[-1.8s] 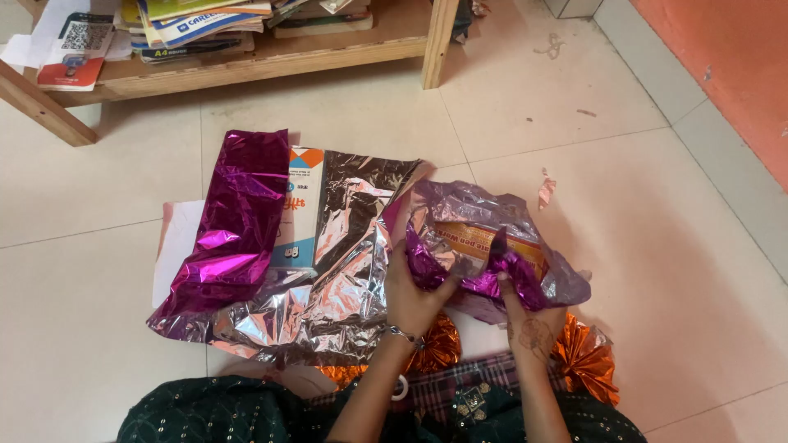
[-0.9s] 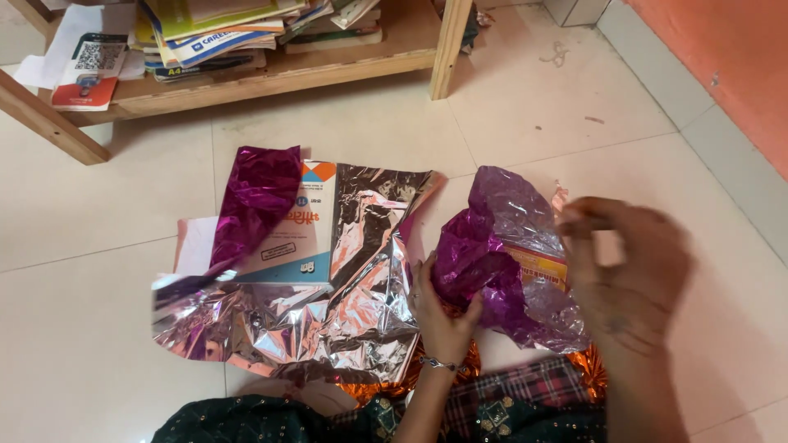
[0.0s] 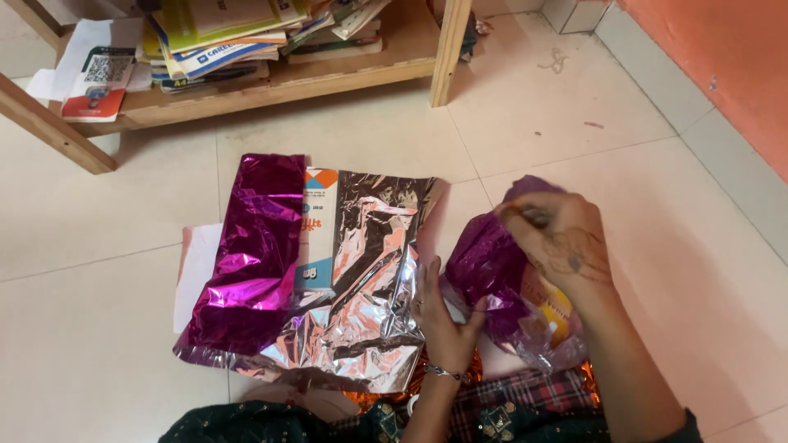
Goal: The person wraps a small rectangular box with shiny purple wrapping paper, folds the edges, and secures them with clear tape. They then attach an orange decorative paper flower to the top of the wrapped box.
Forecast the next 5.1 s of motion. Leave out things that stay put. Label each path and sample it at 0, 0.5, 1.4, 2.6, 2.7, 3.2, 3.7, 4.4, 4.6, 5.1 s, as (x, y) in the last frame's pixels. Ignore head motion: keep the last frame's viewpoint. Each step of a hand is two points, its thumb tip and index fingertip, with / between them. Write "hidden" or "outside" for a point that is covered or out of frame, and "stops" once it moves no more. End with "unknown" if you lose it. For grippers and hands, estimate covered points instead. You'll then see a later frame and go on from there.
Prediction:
small box in shiny purple wrapping paper: (507, 273) (524, 273) (520, 266) (535, 258) (538, 259) (529, 261) (524, 255) (529, 252) (528, 251) (529, 244)
left hand: (488, 299)/(433, 259) (489, 294)/(447, 247) (489, 303)/(442, 261) (498, 287)/(453, 251) (497, 288)/(451, 252) (499, 308)/(446, 268) (501, 295)/(450, 242) (500, 291)/(465, 232) (504, 286)/(441, 239) (490, 282)/(451, 247)
right hand: (504, 208)/(503, 209) (538, 190)/(537, 138) (539, 288)/(538, 277) (665, 316)/(737, 284) (695, 326)/(775, 297) (539, 302)/(590, 272) (534, 286)/(596, 260) (556, 304)/(594, 297) (515, 324)/(523, 309) (515, 318)/(512, 271)

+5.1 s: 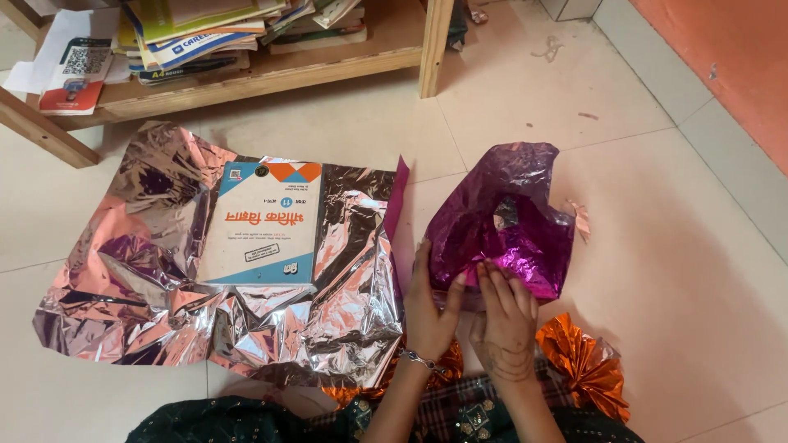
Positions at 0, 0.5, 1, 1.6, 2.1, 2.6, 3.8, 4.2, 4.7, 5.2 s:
left hand: (461, 275)/(424, 240) (467, 274)/(418, 238) (469, 273)/(414, 230) (427, 286)/(413, 263) (448, 257)/(444, 246) (440, 258)/(423, 239) stops
right hand: (488, 311)/(484, 263) (512, 314)/(498, 263) (490, 297)/(478, 256) (488, 304)/(475, 254) (484, 304)/(474, 257) (482, 303)/(471, 249) (505, 220)/(496, 204) (491, 300)/(485, 288) (467, 294)/(474, 258) (468, 320)/(476, 275)

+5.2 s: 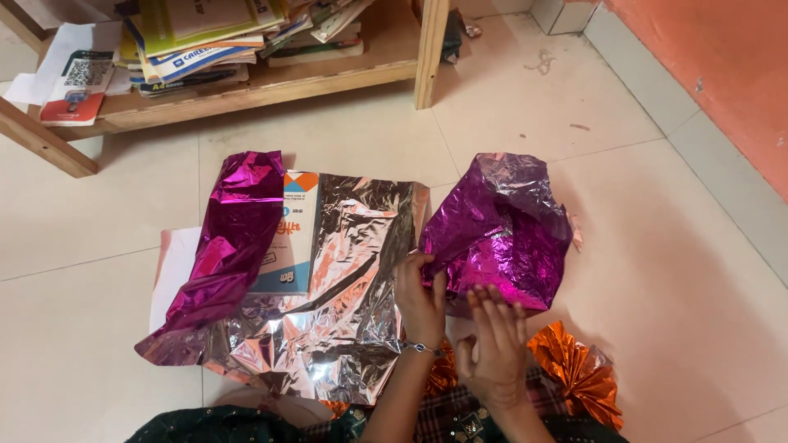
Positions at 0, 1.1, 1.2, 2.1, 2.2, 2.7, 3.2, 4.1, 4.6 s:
small box in shiny purple wrapping paper: (496, 240) (491, 237) (491, 237) (492, 241) (492, 241) (494, 244) (495, 244) (488, 249) (486, 252)
left hand: (439, 268)/(429, 258) (450, 266)/(446, 254) (450, 264)/(445, 252) (457, 293)/(465, 261) (459, 293)/(465, 260) (466, 290)/(472, 251) (465, 301)/(475, 264) (469, 305)/(479, 270) (476, 305)/(481, 273)
right hand: (472, 333)/(479, 288) (474, 316)/(471, 266) (475, 316)/(471, 266) (459, 306)/(473, 269) (456, 306)/(474, 268) (454, 305)/(494, 262) (500, 310)/(527, 260) (518, 276)/(545, 257) (521, 273)/(561, 258)

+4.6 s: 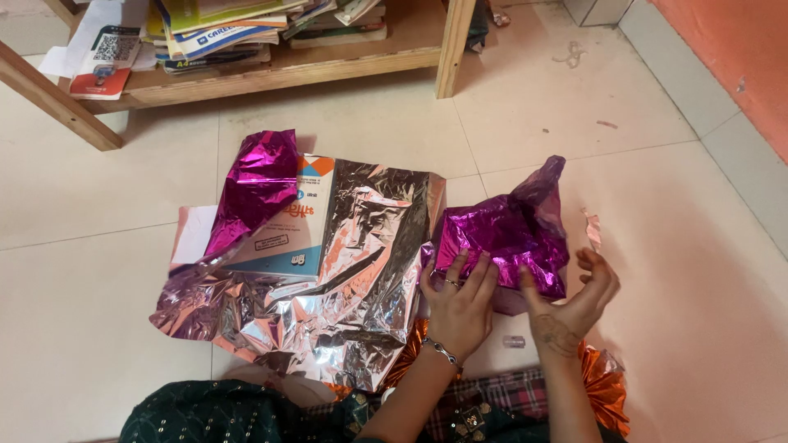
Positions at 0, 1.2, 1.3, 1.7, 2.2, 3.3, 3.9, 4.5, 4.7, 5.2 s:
small box in shiny purple wrapping paper: (500, 244) (499, 246) (500, 246) (499, 245) (497, 245) (491, 249) (485, 247) (498, 253) (496, 256) (480, 238)
left hand: (486, 296)/(493, 265) (482, 300)/(500, 270) (483, 299)/(500, 271) (484, 301)/(498, 270) (483, 297)/(498, 269) (482, 299)/(496, 270) (480, 301)/(495, 274) (482, 300)/(499, 275) (477, 302)/(495, 278) (452, 277)/(473, 256)
right hand: (535, 267)/(579, 254) (510, 268)/(516, 253) (511, 267)/(516, 254) (517, 275)/(518, 262) (509, 272)/(516, 258) (501, 259)/(497, 241) (497, 259)/(496, 237) (533, 273)/(541, 256) (549, 284)/(568, 270) (505, 256)/(592, 214)

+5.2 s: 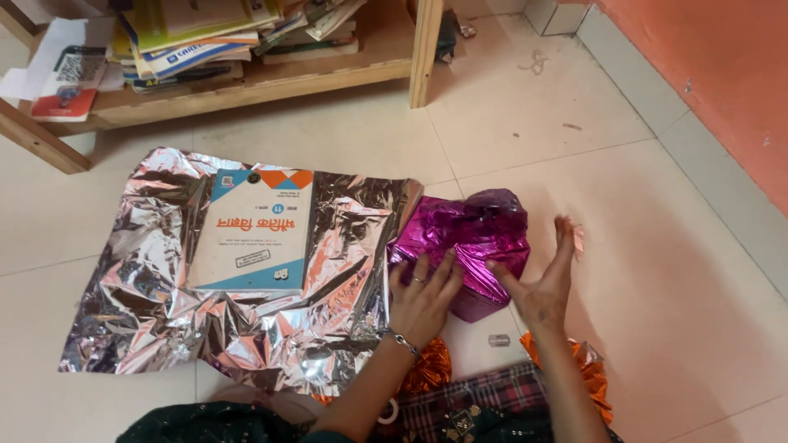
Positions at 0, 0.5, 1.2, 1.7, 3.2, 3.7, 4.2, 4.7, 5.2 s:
small box in shiny purple wrapping paper: (463, 249) (447, 250) (458, 260) (451, 253) (448, 256) (449, 258) (447, 254) (457, 252) (459, 253)
left hand: (438, 288)/(457, 266) (448, 286)/(456, 275) (449, 289)/(457, 283) (449, 292)/(458, 282) (450, 292)/(459, 280) stops
right hand: (488, 264)/(566, 221) (483, 257)/(483, 224) (476, 277)/(539, 211) (466, 242)/(480, 222) (452, 238)/(484, 207) (461, 234)/(469, 220) (465, 252)/(460, 241) (475, 274)/(462, 250) (464, 298)/(463, 267)

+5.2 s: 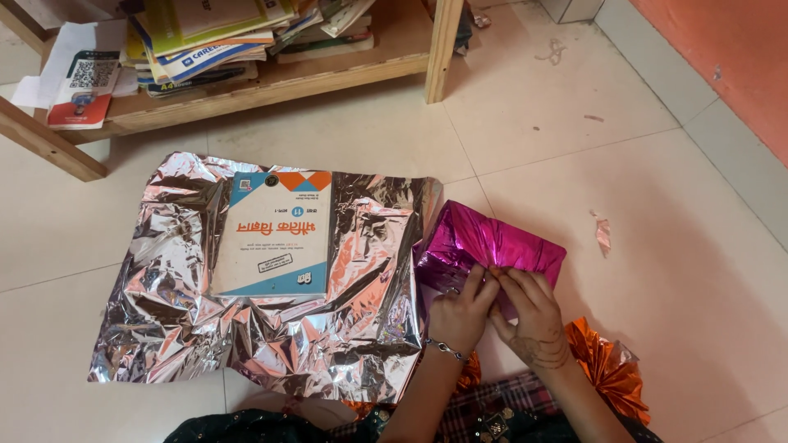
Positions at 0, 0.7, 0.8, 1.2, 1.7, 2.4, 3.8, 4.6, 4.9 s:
left hand: (486, 296)/(491, 281) (472, 299)/(482, 273) (463, 290)/(481, 256) (471, 276)/(476, 268) stops
right hand: (499, 302)/(498, 271) (514, 301)/(500, 274) (514, 300)/(499, 276) (518, 297)/(506, 281) (515, 295)/(516, 270) (500, 294)/(503, 284) (503, 292)/(505, 290) (491, 290)/(504, 287) (492, 288)/(506, 285)

